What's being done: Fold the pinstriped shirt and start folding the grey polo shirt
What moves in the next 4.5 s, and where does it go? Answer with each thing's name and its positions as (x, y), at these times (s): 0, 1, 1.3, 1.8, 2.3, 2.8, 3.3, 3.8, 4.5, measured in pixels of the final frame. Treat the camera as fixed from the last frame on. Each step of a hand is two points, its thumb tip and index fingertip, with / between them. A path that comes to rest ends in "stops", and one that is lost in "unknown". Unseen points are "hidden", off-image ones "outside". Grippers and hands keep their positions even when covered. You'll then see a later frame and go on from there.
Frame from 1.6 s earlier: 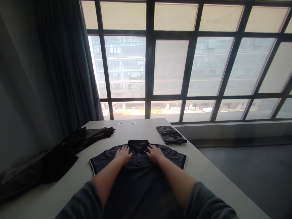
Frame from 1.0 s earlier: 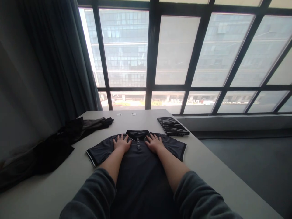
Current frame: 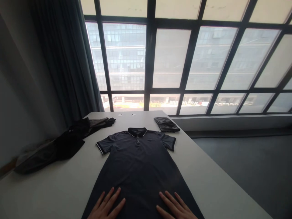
right hand: outside/(155, 205) outside/(164, 209) (177, 164)/(175, 156) (172, 147)/(173, 143) (173, 145)/(174, 141) (174, 143)/(172, 141) (158, 157)/(151, 147) (158, 151)/(158, 145) (150, 137)/(158, 133)

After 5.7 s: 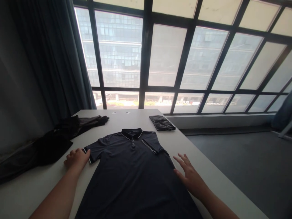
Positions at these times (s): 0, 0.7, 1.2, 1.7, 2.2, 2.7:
left hand: (88, 148)/(82, 150) (108, 142)/(109, 139) (110, 151)/(110, 151) (113, 145)/(115, 147) (114, 151)/(113, 144) (120, 155)/(120, 146)
right hand: (175, 169)/(173, 157) (174, 169)/(169, 161) (174, 171)/(169, 164) (174, 171)/(169, 166) (172, 177)/(166, 168) (172, 178)/(165, 168)

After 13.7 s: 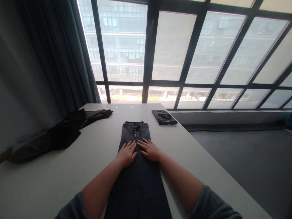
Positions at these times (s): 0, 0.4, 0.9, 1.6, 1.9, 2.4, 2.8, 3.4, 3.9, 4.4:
dark grey polo shirt: (137, 163) (137, 163) (137, 163) (137, 170) (137, 170) (137, 173) (137, 173) (138, 177) (138, 180) (138, 180)
left hand: (136, 152)/(138, 143) (134, 175)/(136, 160) outside outside outside outside outside outside outside outside/(139, 201)
right hand: (140, 152)/(136, 142) (141, 172)/(135, 159) outside outside outside outside outside outside outside/(130, 213) outside/(142, 202)

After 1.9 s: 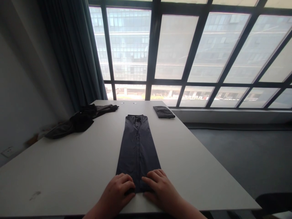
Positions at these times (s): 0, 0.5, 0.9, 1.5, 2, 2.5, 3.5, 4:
left hand: (132, 192)/(134, 190) (132, 181)/(134, 184) (130, 193)/(135, 187) (120, 194)/(130, 188) (122, 191)/(123, 197) (139, 182)/(138, 165) (112, 191)/(119, 188) (114, 184)/(119, 185)
right hand: (146, 191)/(141, 180) (144, 185)/(143, 189) (142, 192)/(139, 187) (145, 196)/(137, 190) (140, 180)/(132, 168) (145, 182)/(140, 165) (171, 189)/(158, 186) (164, 183)/(157, 182)

